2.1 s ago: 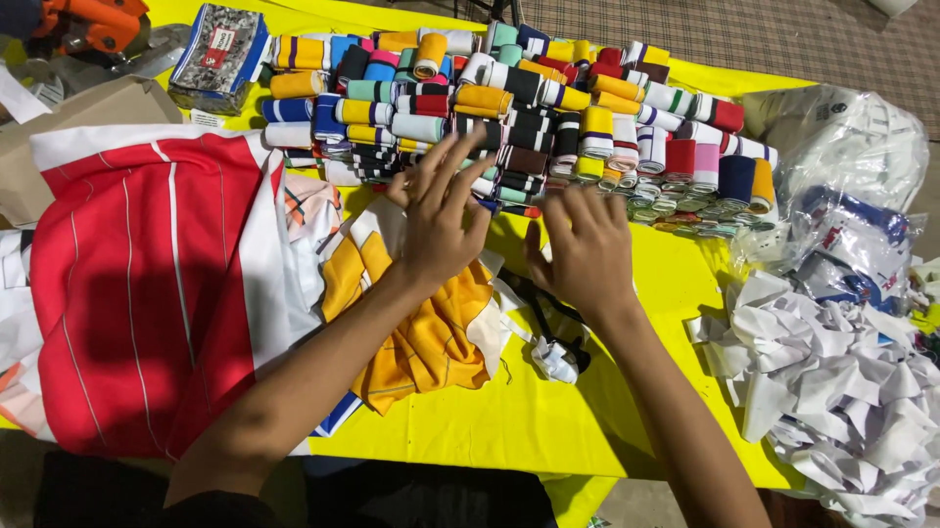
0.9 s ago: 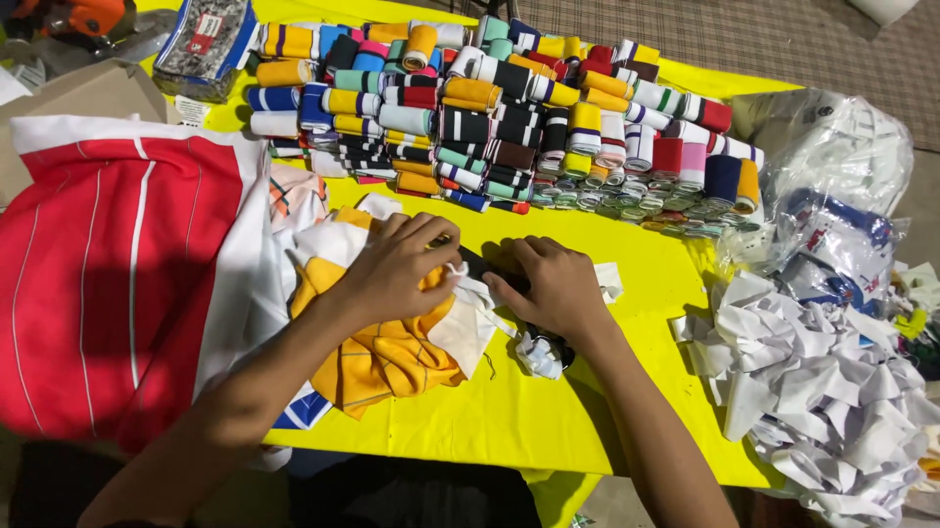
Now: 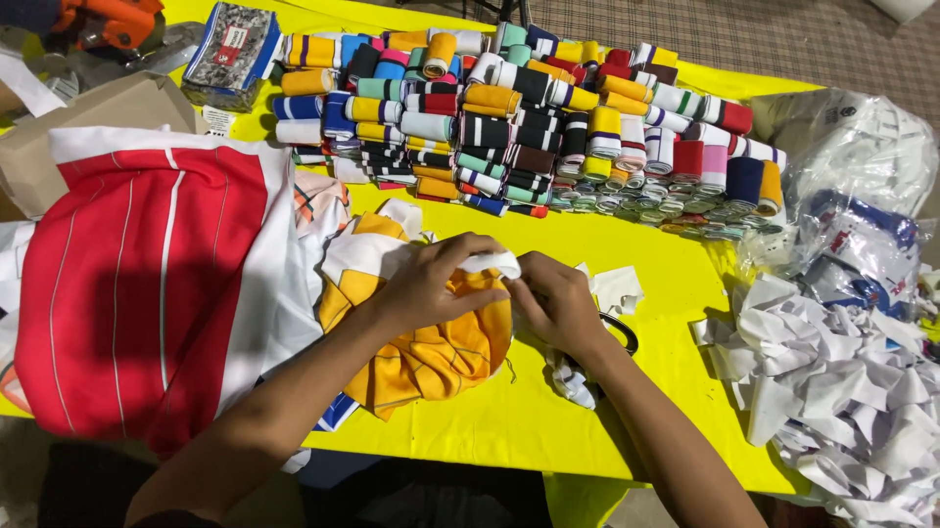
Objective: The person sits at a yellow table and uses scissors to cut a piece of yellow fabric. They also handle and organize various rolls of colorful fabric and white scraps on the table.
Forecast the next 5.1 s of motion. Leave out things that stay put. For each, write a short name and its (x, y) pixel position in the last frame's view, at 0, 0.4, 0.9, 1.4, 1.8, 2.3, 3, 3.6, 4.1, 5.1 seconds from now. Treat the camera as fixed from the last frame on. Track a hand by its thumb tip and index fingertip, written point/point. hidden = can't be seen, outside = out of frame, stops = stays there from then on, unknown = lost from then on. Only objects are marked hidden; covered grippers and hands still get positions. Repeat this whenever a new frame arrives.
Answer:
yellow fabric with white edges: (423, 326) (412, 323) (425, 312) (421, 311) (414, 307) (419, 315) (417, 327) stops
black scissors with cloth-wrapped handle: (558, 323) (558, 323) (533, 298) (535, 298) (540, 278) (553, 268) (525, 269) (502, 247) (500, 247) (562, 287)
left hand: (502, 292)/(499, 259) (472, 266)/(488, 247) (436, 210)/(452, 197) (432, 209)/(451, 205) (395, 200)/(408, 182) (465, 235)/(470, 212) (472, 244)/(467, 282) (426, 222)/(436, 239) (423, 231)/(423, 250) (462, 241)/(459, 194)
right hand: (509, 281)/(506, 283) (516, 262)/(512, 270) (499, 287)/(520, 246) (501, 311)/(513, 267) (522, 300)/(531, 256) (515, 266)/(536, 243) (490, 281)/(512, 238) (515, 318)/(531, 268) (527, 314)/(536, 263) (559, 336)/(560, 323)

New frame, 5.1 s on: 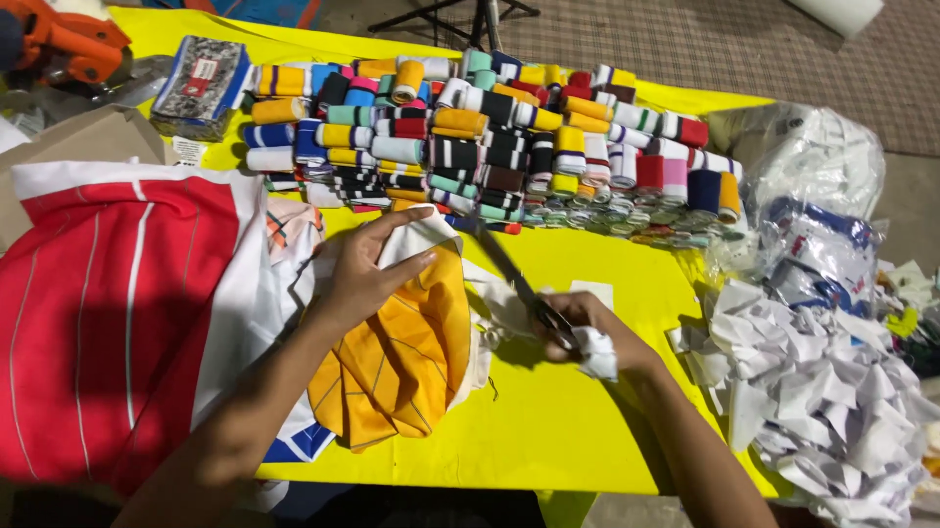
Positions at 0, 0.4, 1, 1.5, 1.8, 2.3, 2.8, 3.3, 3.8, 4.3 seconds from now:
black scissors with cloth-wrapped handle: (529, 296) (536, 300) (536, 327) (537, 330) (535, 331) (532, 331) (528, 330) (526, 331) stops
left hand: (437, 257)/(431, 211) (430, 264)/(427, 212) (440, 317)/(464, 266) (439, 316)/(463, 263) (440, 320)/(466, 265) (440, 322)/(468, 268) stops
right hand: (537, 347)/(538, 333) (585, 349)/(567, 336) (590, 366)/(571, 339) (590, 370)/(570, 338) (587, 369)/(571, 340) (580, 373)/(587, 370) (577, 372)/(589, 372) (574, 374)/(588, 374) (570, 377)/(588, 376) (560, 366)/(579, 367)

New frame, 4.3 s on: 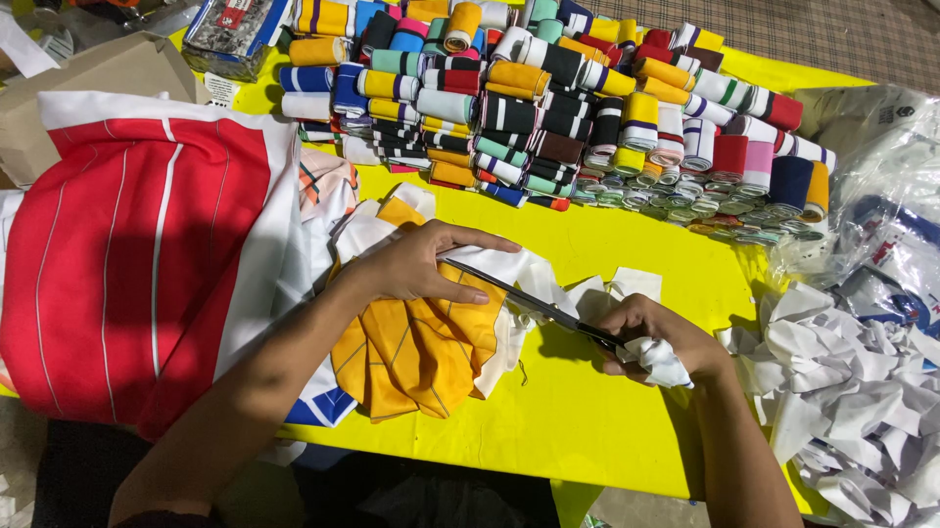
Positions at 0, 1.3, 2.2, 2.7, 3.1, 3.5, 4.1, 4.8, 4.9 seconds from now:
black scissors with cloth-wrapped handle: (558, 315) (555, 314) (568, 283) (545, 235) (548, 241) (546, 237) (568, 233) (596, 230) (614, 225)
left hand: (483, 305)/(516, 246) (483, 304)/(516, 245) (457, 257)/(479, 193) (489, 295)/(501, 229) (485, 343)/(513, 213) (477, 229)/(490, 218) (491, 270)/(503, 254) (496, 349)/(515, 250) (482, 341)/(508, 273)
right hand: (599, 358)/(618, 361) (594, 356)/(615, 361) (577, 345)/(586, 340) (506, 292)/(523, 288) (510, 304)/(528, 297) (509, 300)/(524, 301) (512, 304)/(534, 302) (534, 282)/(550, 286) (564, 277)/(579, 278)

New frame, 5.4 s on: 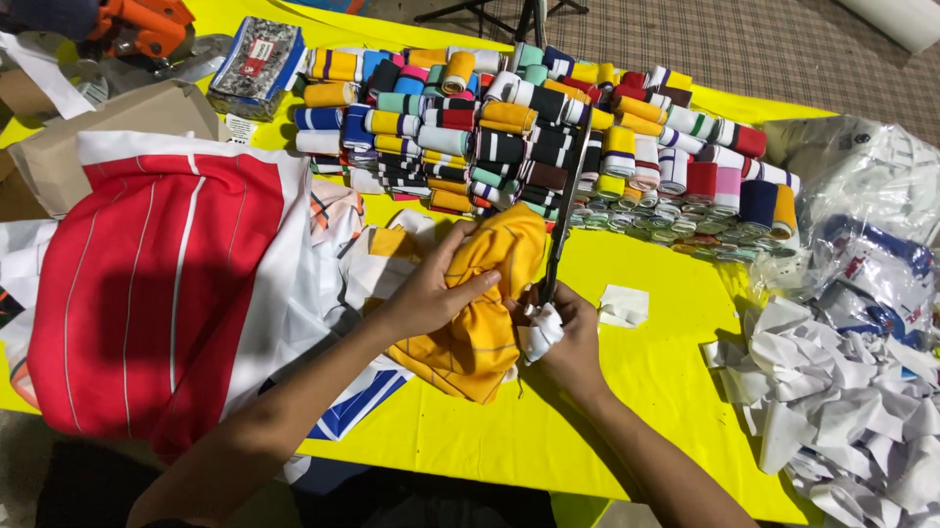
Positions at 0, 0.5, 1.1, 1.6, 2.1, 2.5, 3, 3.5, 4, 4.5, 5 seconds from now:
yellow fabric with white edges: (463, 301) (470, 289) (465, 317) (470, 312) (478, 312) (466, 301) (463, 307) (454, 309) (457, 309) (459, 312) (463, 313)
black scissors with cloth-wrapped handle: (557, 249) (622, 227) (568, 241) (596, 238) (586, 236) (586, 241) (593, 236) (576, 235) (559, 244) (592, 238) (583, 238)
left hand: (493, 280)/(493, 238) (431, 294)/(473, 240) (493, 306)/(516, 273) (465, 295)/(504, 237) (548, 362)/(509, 265) (511, 291)/(484, 305) (492, 337)/(512, 292) (512, 359)/(537, 281) (517, 297)/(515, 285) (496, 305)/(497, 293) (508, 345)/(504, 275)
right hand: (509, 308)/(525, 310) (564, 273)/(587, 276) (520, 304)/(539, 297) (541, 283)/(555, 289) (538, 287)/(555, 289) (524, 305)/(547, 298) (549, 303)/(564, 287) (539, 301)/(547, 299) (524, 313)/(541, 304) (535, 306)/(554, 299) (537, 319)/(554, 298)

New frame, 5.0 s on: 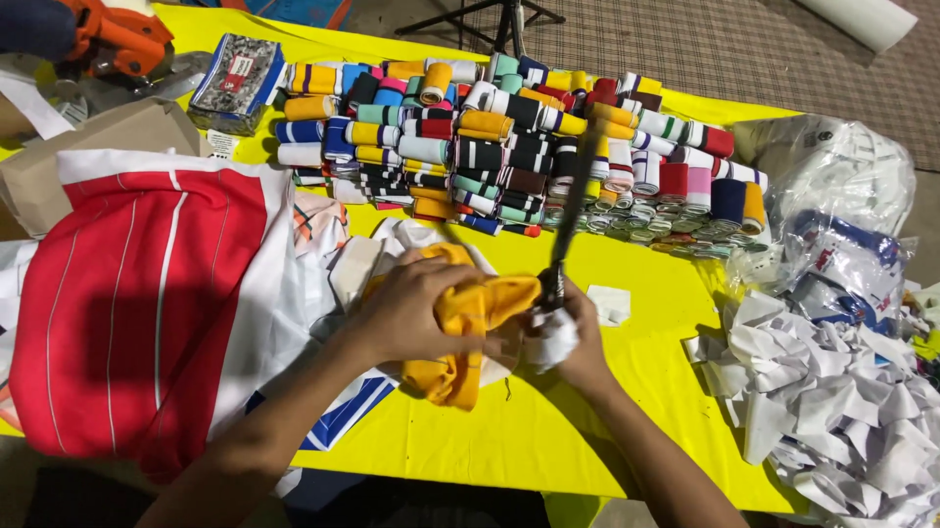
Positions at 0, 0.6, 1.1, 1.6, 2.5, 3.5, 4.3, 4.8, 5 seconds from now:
yellow fabric with white edges: (448, 320) (454, 308) (460, 325) (456, 341) (465, 313) (444, 330) (452, 327) (449, 324) (453, 314)
black scissors with cloth-wrapped handle: (562, 242) (577, 246) (598, 244) (602, 237) (613, 250) (573, 251) (599, 243) (590, 241) (590, 240)
left hand: (492, 350)/(487, 280) (441, 255)/(454, 245) (468, 342)/(468, 306) (483, 360)/(447, 334) (478, 318)/(456, 281) (461, 298)/(451, 268) (454, 324)/(470, 250) (496, 329)/(495, 324) (488, 308)/(493, 296)
right hand: (521, 322)/(537, 302) (512, 321)/(531, 293) (519, 313)/(533, 291) (547, 298)/(571, 285) (523, 314)/(558, 296) (503, 306)/(539, 293) (540, 298)/(556, 283) (540, 289)/(547, 291) (528, 291)/(542, 294)

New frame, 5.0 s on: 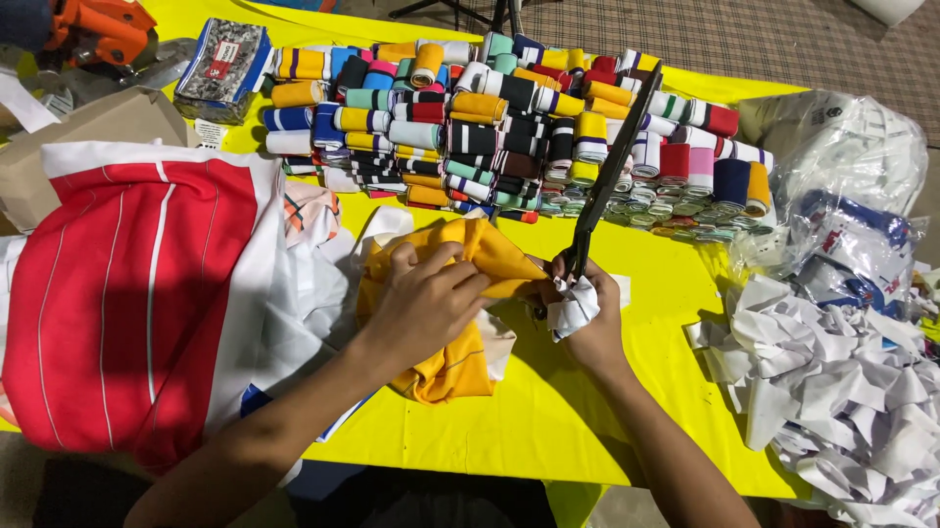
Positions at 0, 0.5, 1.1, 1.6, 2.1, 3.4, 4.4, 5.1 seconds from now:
yellow fabric with white edges: (448, 301) (447, 317) (451, 298) (462, 295) (472, 297) (435, 282) (423, 280) (404, 281)
black scissors with cloth-wrapped handle: (587, 223) (586, 247) (608, 249) (629, 236) (614, 225) (619, 224) (603, 241) (565, 259)
left hand: (484, 294)/(489, 282) (491, 240)/(476, 260) (516, 287)/(531, 250) (522, 341)/(514, 311) (538, 358)/(527, 326) (504, 362)/(461, 326) (483, 299)/(479, 279) (473, 274)/(460, 233)
right hand: (525, 277)/(539, 279) (510, 296)/(541, 292) (529, 302)/(555, 286) (560, 276)/(573, 275) (572, 290)/(586, 285) (559, 260)/(572, 275) (532, 265)/(548, 276) (517, 365)/(530, 344)

